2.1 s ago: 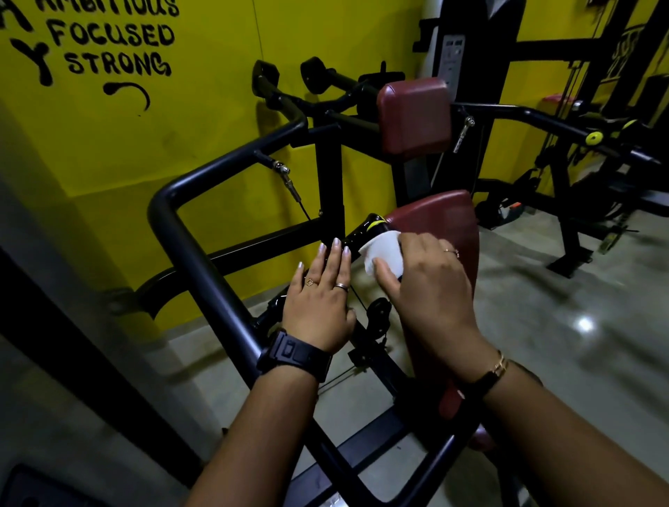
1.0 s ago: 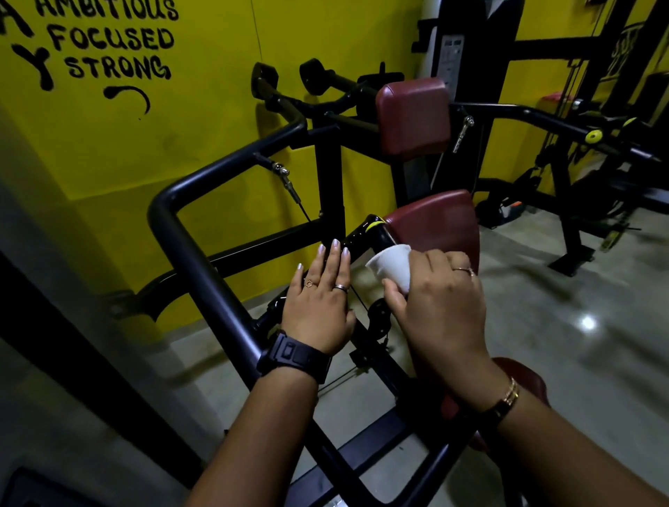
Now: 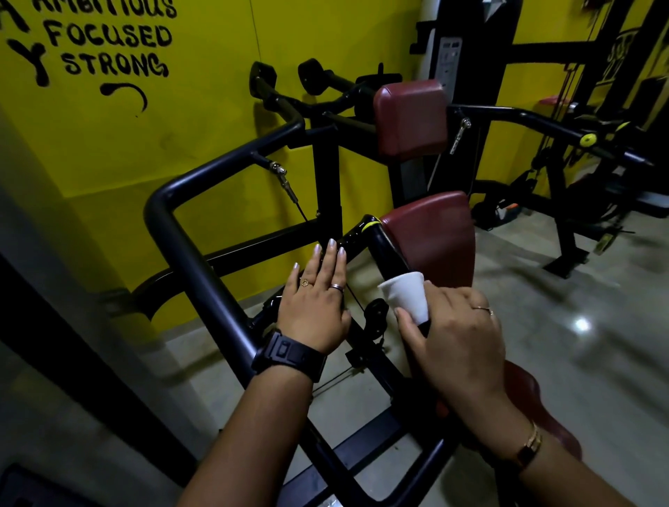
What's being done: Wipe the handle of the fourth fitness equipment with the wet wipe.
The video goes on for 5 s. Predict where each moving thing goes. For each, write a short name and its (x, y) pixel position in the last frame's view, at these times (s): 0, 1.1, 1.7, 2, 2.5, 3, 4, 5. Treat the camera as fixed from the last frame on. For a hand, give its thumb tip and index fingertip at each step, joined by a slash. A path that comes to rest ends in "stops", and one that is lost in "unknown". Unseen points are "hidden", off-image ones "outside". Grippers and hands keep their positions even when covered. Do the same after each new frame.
white wet wipe: (407, 295) (406, 304) (404, 288) (379, 246) (372, 242) (411, 293) (392, 280) (390, 246)
right hand: (406, 306)/(427, 294) (408, 318)/(414, 302) (421, 319)/(408, 293) (386, 276)/(380, 252) (376, 283)/(378, 244) (398, 339)/(397, 306) (401, 315)/(399, 278) (397, 274)/(391, 240)

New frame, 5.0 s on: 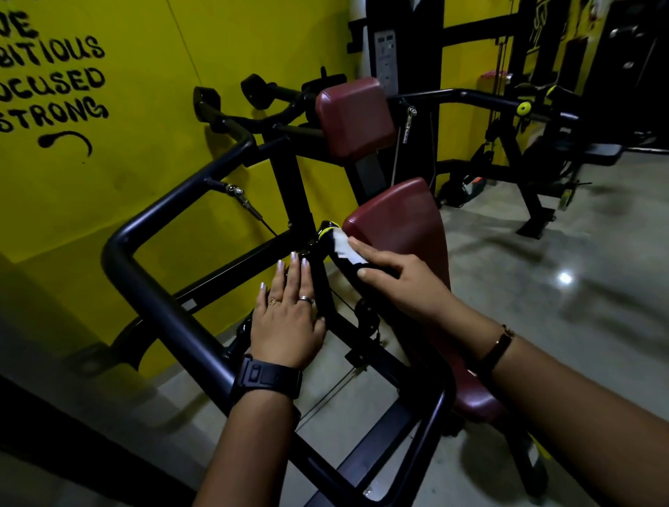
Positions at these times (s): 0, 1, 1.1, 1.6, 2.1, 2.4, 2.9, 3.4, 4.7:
white wet wipe: (347, 248) (325, 234) (334, 229) (387, 289) (333, 236) (329, 236) (370, 288) (331, 240) (332, 239)
right hand: (359, 274)/(348, 242) (354, 262)/(324, 236) (349, 251)/(330, 243) (416, 321)/(385, 283) (338, 302)/(335, 273) (332, 307)/(342, 281) (374, 347)/(368, 316) (333, 298)/(334, 273) (324, 292)/(319, 254)

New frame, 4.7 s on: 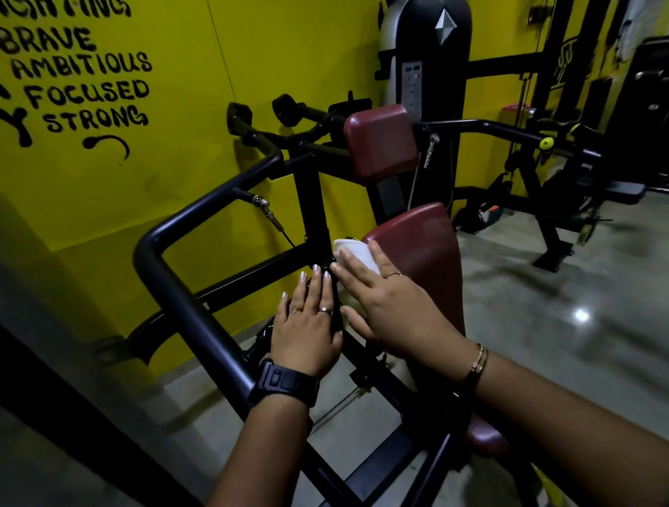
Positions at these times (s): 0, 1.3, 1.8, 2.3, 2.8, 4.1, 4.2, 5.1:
white wet wipe: (355, 255) (364, 264) (385, 306) (351, 258) (383, 303) hidden hidden (340, 264)
left hand: (340, 317)/(325, 264) (341, 320)/(326, 265) (339, 319)/(325, 265) (335, 321)/(323, 267) (336, 319)/(326, 264) (336, 343)/(325, 289) (336, 342)/(324, 287) (334, 356)/(321, 291)
right hand: (345, 305)/(342, 268) (351, 307)/(350, 265) (389, 350)/(385, 304) (358, 271)/(350, 250) (402, 340)/(384, 302) (347, 281)/(335, 271) (352, 277)/(334, 256) (343, 267)/(333, 255)

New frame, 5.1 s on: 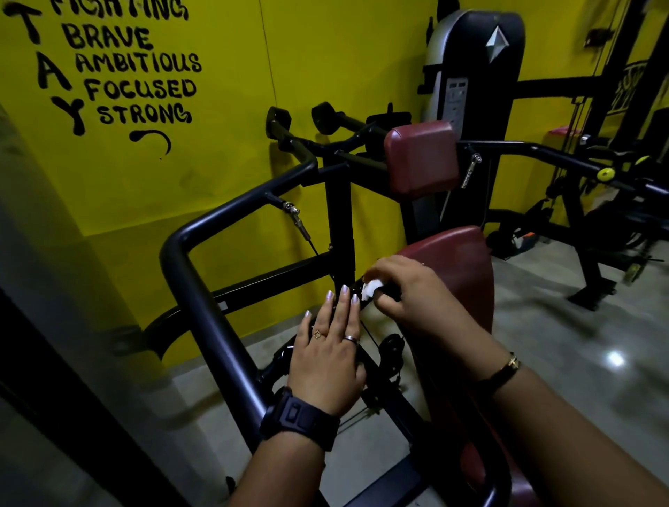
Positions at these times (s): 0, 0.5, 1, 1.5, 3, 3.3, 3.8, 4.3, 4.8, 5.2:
white wet wipe: (371, 289) (389, 272) (373, 280) (383, 285) (399, 320) (401, 334) (396, 300) (409, 317) (426, 327) (392, 310)
left hand: (353, 386)/(346, 314) (359, 363)/(351, 293) (360, 345)/(352, 287) (361, 348)/(354, 288) (356, 378)/(350, 308) (358, 345)/(352, 288) (359, 348)/(354, 290) (359, 346)/(352, 287) (358, 351)/(351, 288) (359, 354)/(353, 290)
right hand: (374, 292)/(364, 277) (383, 301)/(389, 260) (374, 307)/(366, 284) (391, 302)/(380, 273) (410, 338)/(400, 319) (400, 359)/(404, 327) (397, 332)/(407, 287) (402, 355)/(395, 316) (433, 340)/(432, 308) (399, 333)/(401, 287)

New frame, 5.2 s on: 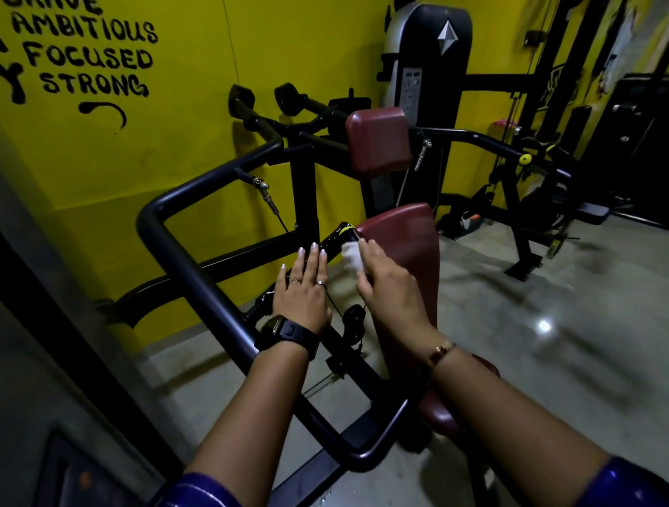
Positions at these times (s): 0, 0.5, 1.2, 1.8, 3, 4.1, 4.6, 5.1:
white wet wipe: (352, 257) (366, 273) (387, 272) (386, 268) (378, 259) (334, 217) (337, 226) (340, 235)
left hand: (326, 297)/(321, 245) (339, 281)/(344, 235) (380, 279)/(367, 239) (395, 280)/(353, 241) (384, 258)/(352, 216) (361, 247)/(347, 214) (360, 259)/(339, 226) (368, 257)/(346, 225)
right hand: (358, 274)/(359, 239) (375, 289)/(375, 257) (382, 279)/(372, 291) (405, 278)/(375, 259) (380, 263)/(377, 254) (345, 242)/(326, 239) (336, 250)/(322, 231) (354, 258)/(345, 232)

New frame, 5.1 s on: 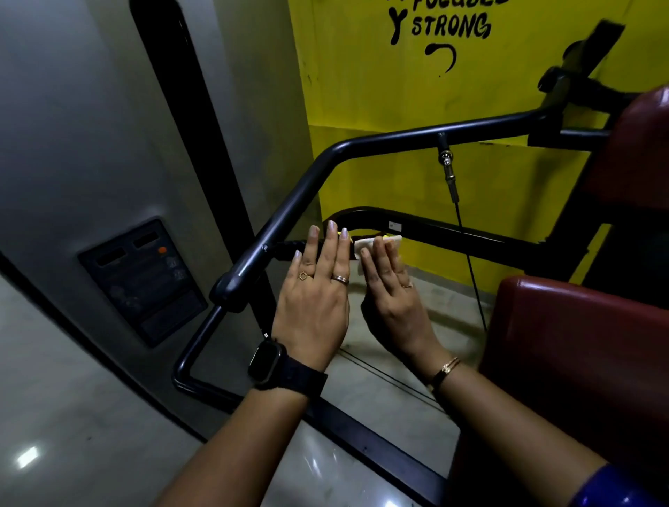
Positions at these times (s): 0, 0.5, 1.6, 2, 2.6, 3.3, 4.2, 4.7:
white wet wipe: (371, 246) (380, 258) (363, 230) (394, 239) (393, 236) (362, 229) (365, 233) (353, 233)
right hand: (379, 282)/(369, 245) (371, 283)/(397, 242) (375, 215)/(355, 231) (426, 241)/(389, 233) (438, 231)/(383, 230) (413, 229)/(359, 229) (414, 213)/(357, 226) (397, 216)/(345, 232)

